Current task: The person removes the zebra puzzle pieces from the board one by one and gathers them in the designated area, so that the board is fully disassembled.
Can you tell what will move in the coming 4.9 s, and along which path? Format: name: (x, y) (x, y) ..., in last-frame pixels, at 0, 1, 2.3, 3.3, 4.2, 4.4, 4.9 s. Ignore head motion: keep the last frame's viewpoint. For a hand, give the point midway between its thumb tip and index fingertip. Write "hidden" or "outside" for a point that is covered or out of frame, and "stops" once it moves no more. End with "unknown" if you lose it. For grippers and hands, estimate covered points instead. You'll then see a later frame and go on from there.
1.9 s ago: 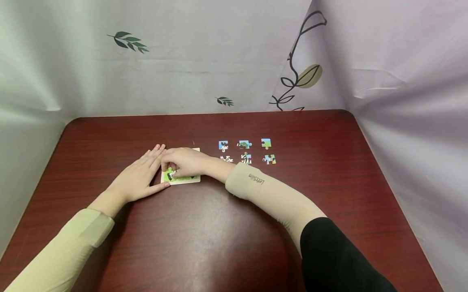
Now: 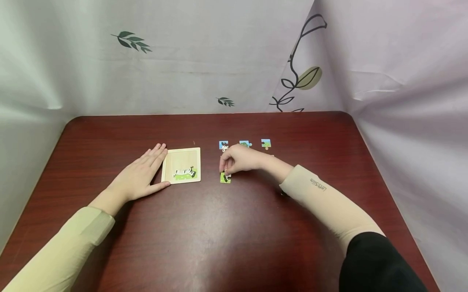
right hand: (220, 175) (223, 175) (193, 171) (178, 174) stops

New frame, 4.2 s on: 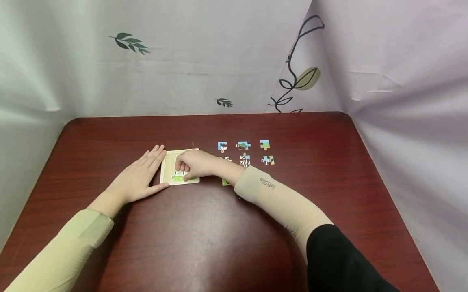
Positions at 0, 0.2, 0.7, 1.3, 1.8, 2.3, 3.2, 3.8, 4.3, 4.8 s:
green edge puzzle piece with zebra stripes: (179, 176) (179, 176) (179, 175) (179, 176) (180, 177) (180, 176) (208, 167) (238, 174) (247, 178) (248, 178)
right hand: (175, 177) (176, 177) (176, 176) (176, 174) (175, 172) (175, 172) (205, 165) (235, 170) (245, 173) (246, 174)

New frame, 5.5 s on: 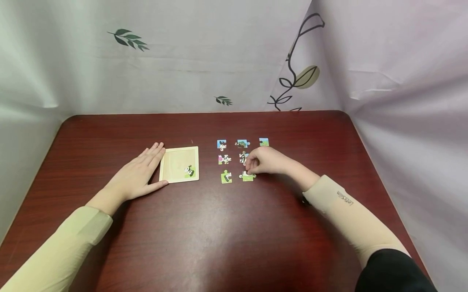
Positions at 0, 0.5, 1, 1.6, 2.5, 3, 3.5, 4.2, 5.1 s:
green corner puzzle piece with zebra tail: (190, 171) (190, 171) (190, 171) (190, 171) (190, 170) (190, 170) (194, 170) (226, 166) (267, 174)
right hand: (245, 173) (235, 165) (208, 165) (188, 166) (182, 174) (182, 172) (183, 166) (217, 162) (259, 171)

